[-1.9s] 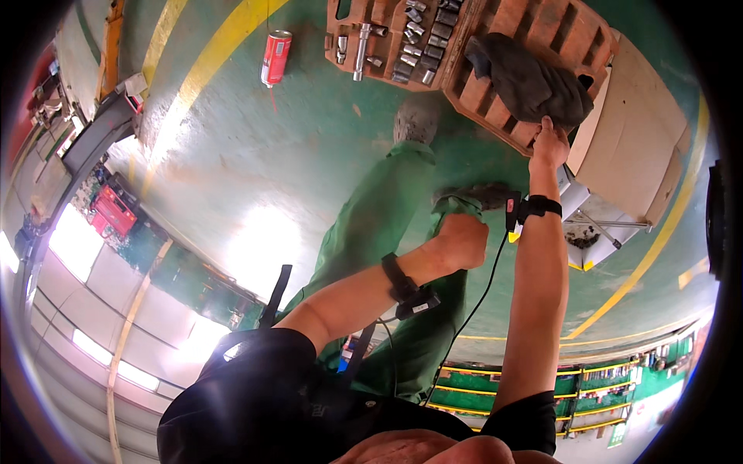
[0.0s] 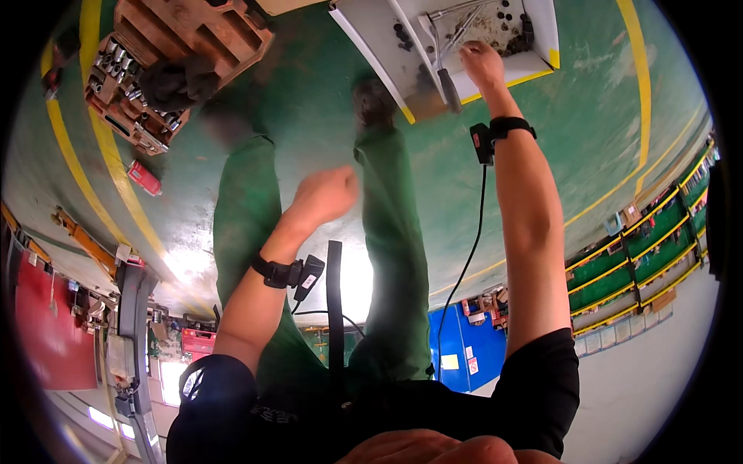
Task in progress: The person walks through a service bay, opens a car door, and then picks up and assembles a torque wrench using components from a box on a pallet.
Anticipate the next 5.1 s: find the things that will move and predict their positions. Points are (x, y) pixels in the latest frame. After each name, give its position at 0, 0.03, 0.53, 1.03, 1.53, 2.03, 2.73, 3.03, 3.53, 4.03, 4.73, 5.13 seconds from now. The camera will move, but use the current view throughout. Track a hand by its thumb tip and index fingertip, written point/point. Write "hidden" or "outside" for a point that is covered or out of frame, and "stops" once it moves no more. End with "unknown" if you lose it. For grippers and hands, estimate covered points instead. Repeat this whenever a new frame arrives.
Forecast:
ratchet with long extension bar: (431, 26) (431, 26) (434, 22) (408, 18) (427, 34) (437, 42) (469, 64) stops
long chrome torque wrench: (460, 31) (460, 31) (460, 31) (460, 31) (460, 31) (460, 31) (460, 31) (460, 31) (460, 31) (460, 31) (608, 84) (548, 345)
short black socket extension: (526, 30) (526, 30) (526, 30) (526, 30) (526, 30) (526, 30) (526, 30) (526, 30) (531, 29) (505, 42) (559, 76) (502, 366)
chrome socket: hidden hidden (344, 176) (331, 165) (317, 153) (314, 151) (320, 153) (317, 153) (284, 173) (306, 169) (313, 182) hidden
left hand: (352, 180)/(345, 184) (353, 180)/(346, 184) (352, 174)/(345, 180) (353, 169)/(346, 176) (331, 150)/(326, 160) (330, 147)/(325, 156) (332, 150)/(328, 156) (333, 150)/(327, 157) (301, 169)/(296, 178) (322, 163)/(314, 168) (326, 180)/(325, 185) (382, 352)/(390, 329)
right hand: (463, 50)/(464, 49) (461, 46)/(463, 45) outside (347, 20)/outside (320, 64)/(318, 41) (342, 26)/(348, 7) (470, 19)/(473, 23) (489, 15)/(494, 18) (525, 35)/(535, 38) (501, 7)/(504, 14) (580, 44)/(577, 54) (562, 317)/(559, 307)

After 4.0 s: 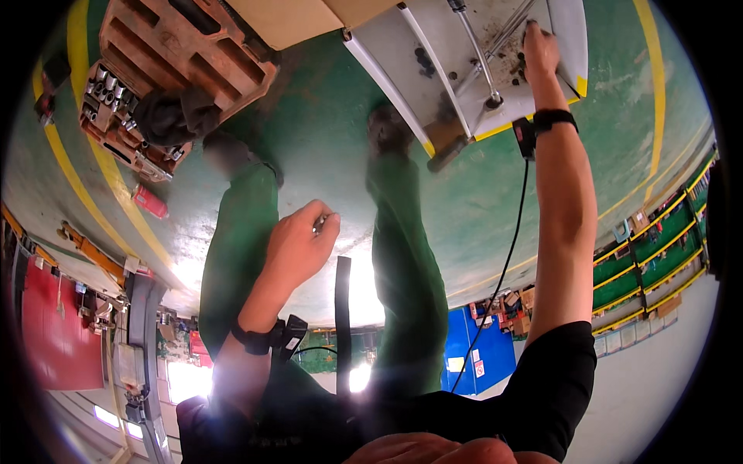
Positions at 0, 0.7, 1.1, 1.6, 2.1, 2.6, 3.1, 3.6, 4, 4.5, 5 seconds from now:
long chrome torque wrench: (499, 44) (635, 142) (545, 382) outside outside outside outside outside outside outside outside
short black socket extension: (525, 64) (602, 147) outside hidden hidden outside outside outside outside outside outside
left hand: (335, 218)/(327, 222) (340, 232)/(338, 234) (397, 410)/(404, 389) outside outside outside outside outside outside outside outside
right hand: (522, 25)/(524, 31) (620, 98)/(613, 107) (558, 390)/(557, 383) outside outside outside outside outside outside outside outside

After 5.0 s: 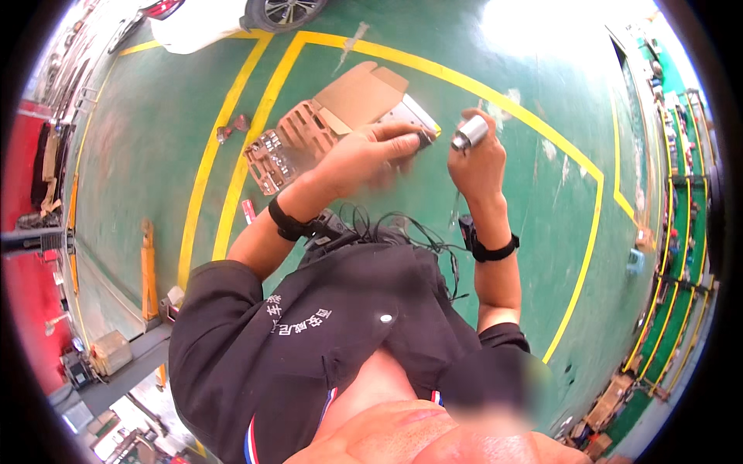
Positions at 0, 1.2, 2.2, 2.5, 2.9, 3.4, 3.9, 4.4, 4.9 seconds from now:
long chrome torque wrench: (467, 157) (458, 135) (456, 184) (462, 188) (463, 191) (523, 195) (549, 199) (586, 153) (580, 86)
short black socket extension: (420, 140) (444, 126) (445, 166) (459, 172) (484, 157) (501, 184) (543, 184) (593, 132) (587, 80)
chrome socket: hidden hidden hidden hidden hidden (472, 181) (527, 177) (581, 112) (594, 74)
left hand: (418, 137)/(432, 139) (445, 132)/(440, 138) (468, 137)/(446, 146) (481, 145)/(457, 150) (512, 168)/(487, 150) (507, 166)/(487, 198) (544, 199)/(520, 180) (584, 125)/(577, 129) (594, 85)/(587, 92)
right hand: (461, 139)/(470, 114) (447, 121)/(467, 105) (442, 172)/(457, 151) (457, 172)/(469, 160) (503, 152)/(495, 153) (530, 161)/(530, 170) (563, 167)/(559, 175) (611, 137)/(606, 140) (614, 84)/(607, 84)

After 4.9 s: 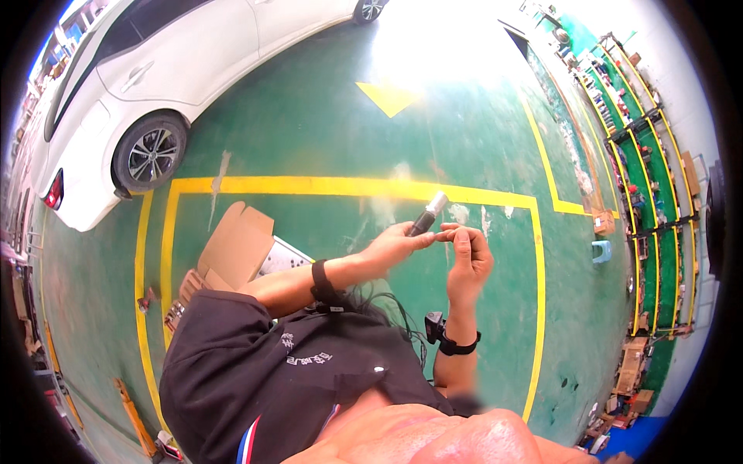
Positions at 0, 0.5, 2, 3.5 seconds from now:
long chrome torque wrench: (406, 246) (470, 100) (463, 9) outside
short black socket extension: (423, 223) (477, 73) outside outside
chrome socket: (437, 203) (489, 62) outside outside
left hand: (432, 233)/(426, 242) (470, 70)/(471, 90) outside outside
right hand: (465, 233)/(452, 235) (451, 159)/(453, 138) (489, 24)/(493, 24) outside

